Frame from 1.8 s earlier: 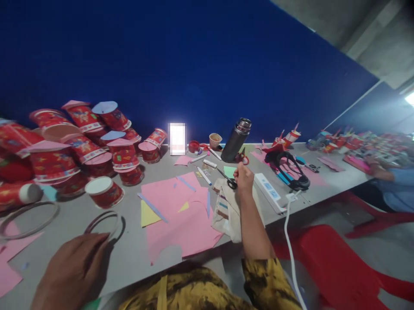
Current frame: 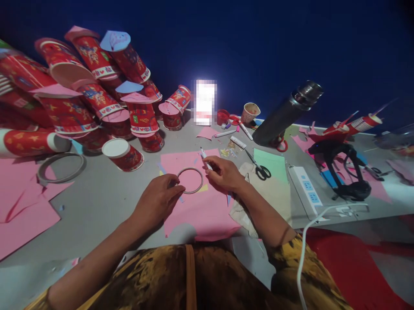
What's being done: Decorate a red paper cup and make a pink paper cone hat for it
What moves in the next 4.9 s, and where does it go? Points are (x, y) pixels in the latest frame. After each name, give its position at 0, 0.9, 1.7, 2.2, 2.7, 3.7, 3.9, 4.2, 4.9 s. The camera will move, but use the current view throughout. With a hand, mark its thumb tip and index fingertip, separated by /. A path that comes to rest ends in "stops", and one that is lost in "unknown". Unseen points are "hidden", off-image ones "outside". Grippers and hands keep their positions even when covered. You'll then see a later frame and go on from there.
white marker with blue end: (206, 160) (205, 159) (206, 158) (210, 159) (211, 161) (211, 168) (211, 170) (213, 160) (210, 160)
pink paper piece: (186, 172) (186, 172) (186, 172) (186, 172) (186, 172) (190, 179) (190, 179) (187, 176) (187, 176)
left hand: (180, 189)/(185, 190) (177, 199)/(186, 193) (176, 196)/(185, 192) (171, 200)/(183, 193) (165, 204)/(180, 195) (167, 202)/(180, 195) (165, 201)/(180, 194) (172, 201)/(182, 193) (180, 198)/(189, 193)
right hand: (207, 171)/(202, 162) (207, 171)/(202, 164) (210, 172)/(203, 160) (209, 170)/(208, 161) (210, 168)/(212, 171) (209, 168)/(206, 174) (209, 172)/(207, 176) (210, 166)/(210, 168) (206, 164)/(210, 166)

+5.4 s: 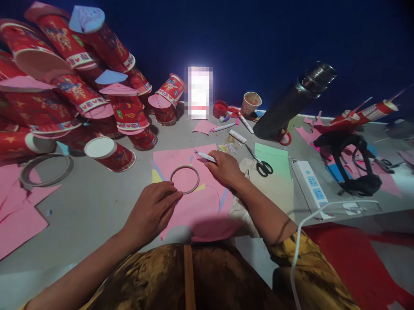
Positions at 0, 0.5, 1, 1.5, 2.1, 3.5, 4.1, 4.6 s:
white marker with blue end: (206, 157) (206, 156) (214, 150) (216, 156) (195, 170) (192, 173) (185, 170) (214, 163)
left hand: (175, 200)/(185, 195) (176, 200)/(185, 195) (175, 206)/(183, 197) (183, 212)/(181, 197) (185, 212)/(185, 197) (184, 212)/(186, 198) (180, 212)/(185, 200) (179, 204)/(181, 204)
right hand: (201, 160)/(207, 164) (203, 161)/(207, 163) (213, 153)/(210, 153) (208, 165)/(208, 151) (181, 174)/(184, 175) (187, 174)/(188, 186) (175, 174)/(180, 175) (205, 166)/(206, 164)

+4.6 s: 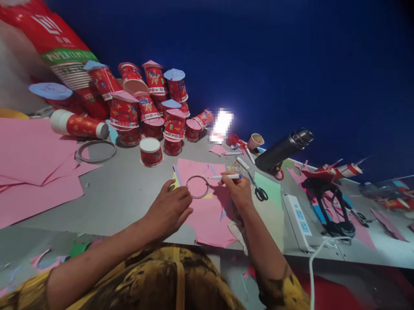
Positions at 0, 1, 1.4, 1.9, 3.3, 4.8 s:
small grey ring: (197, 187) (140, 192) (135, 189) stops
white marker with blue end: (226, 177) (223, 175) (242, 188) stops
pink paper piece: (196, 183) (196, 183) (206, 174) (229, 187) (209, 179) (210, 184)
black-handled scissors: (257, 189) (257, 189) (257, 189) (257, 189) (233, 219) (223, 215)
left hand: (190, 205)/(190, 206) (156, 197)/(154, 182) (186, 189)/(180, 178) unknown
right hand: (221, 176)/(219, 176) (212, 181)/(218, 174) (222, 174)/(226, 176) (250, 185)/(237, 180) (223, 233)/(220, 228) (217, 222)/(212, 228)

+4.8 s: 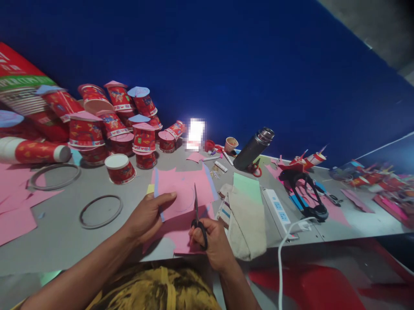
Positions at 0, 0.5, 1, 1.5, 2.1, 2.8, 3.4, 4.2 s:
pink paper piece: (180, 192) (177, 193) (174, 193) (175, 194) (172, 198) (176, 193) (170, 217) (170, 214)
black-handled scissors: (197, 220) (195, 222) (195, 224) (195, 223) (192, 226) (195, 223) (193, 233) (193, 233)
left hand: (183, 198)/(178, 193) (179, 197)/(172, 196) (179, 201)/(170, 198) (179, 198)/(172, 199) (174, 204)/(170, 193) (179, 194)/(174, 192) (170, 220)/(170, 216) (166, 213)/(170, 205)
right hand: (188, 228)/(189, 237) (184, 234)/(190, 242) (183, 236)/(190, 243) (185, 234)/(188, 242) (181, 240)/(188, 249) (192, 230)/(185, 239) (199, 248)/(187, 261) (186, 248)/(187, 255)

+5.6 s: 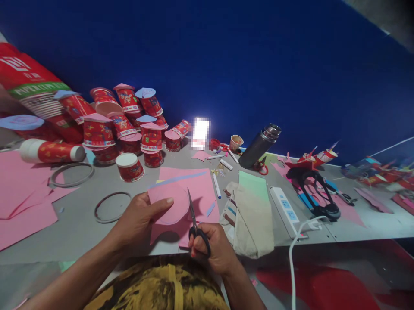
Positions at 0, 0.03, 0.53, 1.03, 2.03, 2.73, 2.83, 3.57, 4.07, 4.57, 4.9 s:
black-handled scissors: (195, 226) (195, 225) (194, 227) (193, 228) (194, 229) (195, 229) (195, 229) (195, 236) (196, 236) (195, 231) (196, 230)
left hand: (180, 205)/(176, 199) (180, 205)/(176, 199) (178, 201)/(171, 202) (174, 203)/(166, 201) (176, 204)/(172, 203) (177, 207)/(174, 207) (176, 209)/(173, 208) (174, 210)/(169, 212) (177, 212)/(173, 213) (175, 204)/(161, 213) (181, 208)/(173, 211)
right hand: (185, 240)/(188, 249) (185, 240)/(188, 249) (182, 242)/(189, 250) (181, 244)/(188, 251) (184, 245)/(191, 252) (186, 244)/(189, 252) (185, 245)/(190, 253) (184, 254)/(193, 258) (186, 252)/(194, 258) (183, 247)/(192, 254) (186, 246)/(191, 253)

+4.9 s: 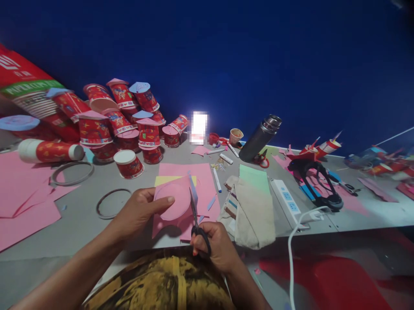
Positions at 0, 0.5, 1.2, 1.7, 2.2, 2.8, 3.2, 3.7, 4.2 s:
pink paper piece: (173, 199) (171, 196) (169, 202) (168, 204) (167, 208) (165, 206) (165, 209) (172, 200) (170, 203)
left hand: (180, 203)/(173, 206) (174, 200)/(168, 202) (172, 205)/(165, 209) (173, 205)/(170, 210) (171, 210)/(164, 216) (172, 204)/(175, 210) (172, 213)/(176, 215) (178, 199)/(176, 201) (179, 205)/(176, 204)
right hand: (186, 239)/(193, 245) (185, 237)/(192, 245) (183, 244)/(192, 250) (184, 248)/(193, 251) (183, 249)/(192, 252) (181, 249)/(192, 252) (181, 252)/(192, 251) (185, 241)/(194, 247) (184, 242)/(192, 247)

